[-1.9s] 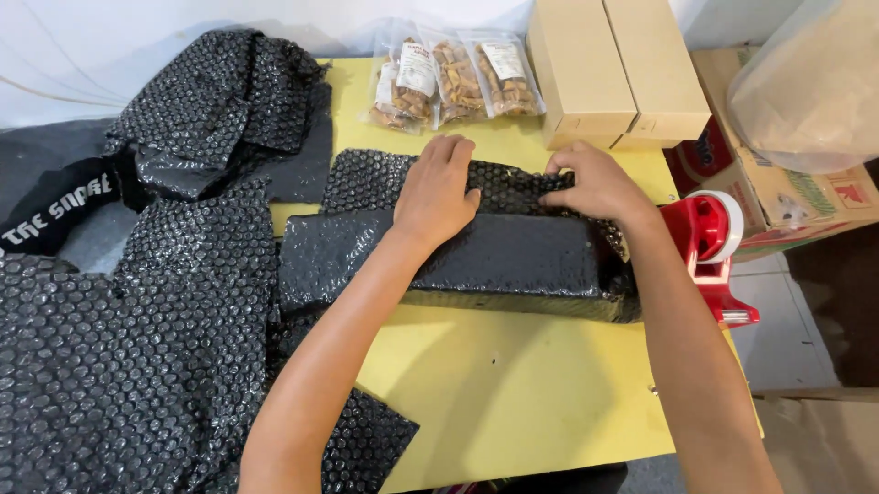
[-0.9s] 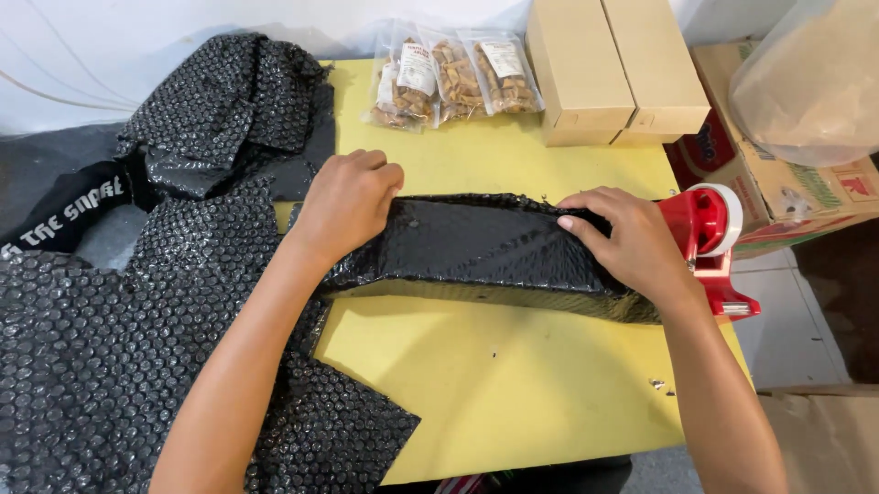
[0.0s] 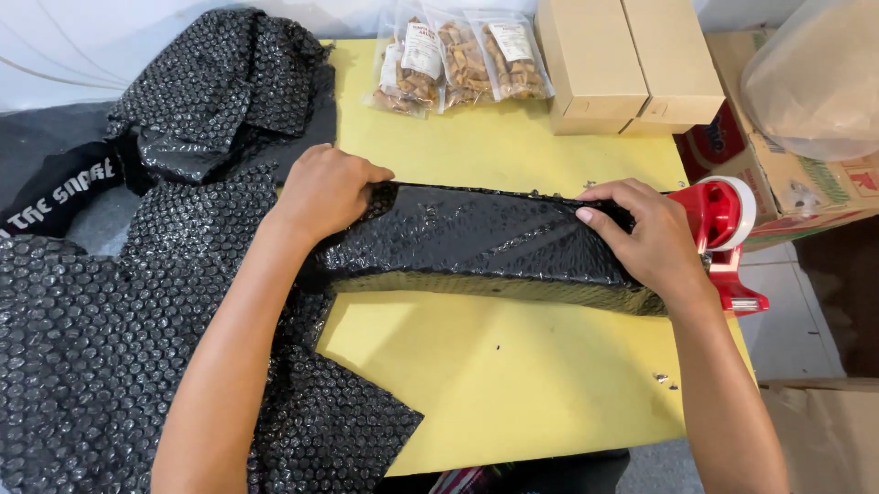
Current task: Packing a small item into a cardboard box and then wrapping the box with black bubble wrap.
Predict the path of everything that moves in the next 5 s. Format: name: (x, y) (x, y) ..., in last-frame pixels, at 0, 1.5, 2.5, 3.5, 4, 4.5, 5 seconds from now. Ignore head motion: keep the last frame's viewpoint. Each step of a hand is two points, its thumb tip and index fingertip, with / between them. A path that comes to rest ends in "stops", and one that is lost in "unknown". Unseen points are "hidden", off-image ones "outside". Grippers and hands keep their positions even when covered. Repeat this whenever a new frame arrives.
box wrapped in black bubble wrap: (483, 244) (483, 249) (479, 267) (478, 247) (479, 251) (485, 254) (486, 241)
left hand: (362, 185)/(379, 183) (411, 192)/(413, 193) (408, 222)/(413, 211) (410, 284)/(414, 258) (400, 290)/(402, 263) (313, 267)/(301, 239) (504, 266)/(509, 272)
right hand: (582, 210)/(582, 199) (585, 218)/(588, 204) (636, 253)/(643, 253) (645, 293)/(629, 265) (504, 294)/(493, 279) (508, 290)/(496, 281) (522, 276)/(508, 259)

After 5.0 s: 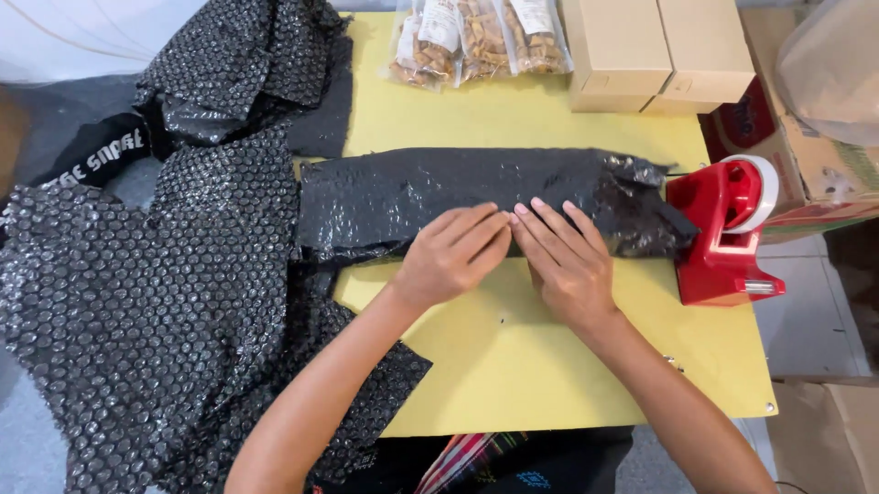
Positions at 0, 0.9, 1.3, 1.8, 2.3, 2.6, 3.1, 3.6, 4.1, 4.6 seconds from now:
box wrapped in black bubble wrap: (488, 202) (492, 175) (484, 179) (487, 180) (486, 177) (487, 179) (491, 186) (485, 184) (482, 180) (478, 184)
left hand: (504, 226)/(508, 232) (512, 203)/(516, 212) (511, 210)/(520, 208) (512, 204)/(515, 205) (509, 195)/(516, 192) (516, 203)/(520, 210) (509, 214)/(516, 222) (508, 209)/(511, 220) (508, 204)/(505, 221) (511, 205)/(498, 228)
right hand: (521, 236)/(508, 220) (650, 175)/(630, 187) (621, 201)/(624, 183) (559, 221)/(558, 212) (511, 251)/(520, 212) (520, 256)/(547, 227) (594, 220)/(605, 218) (621, 208)/(624, 203) (668, 176)/(624, 191) (647, 202)/(627, 201)

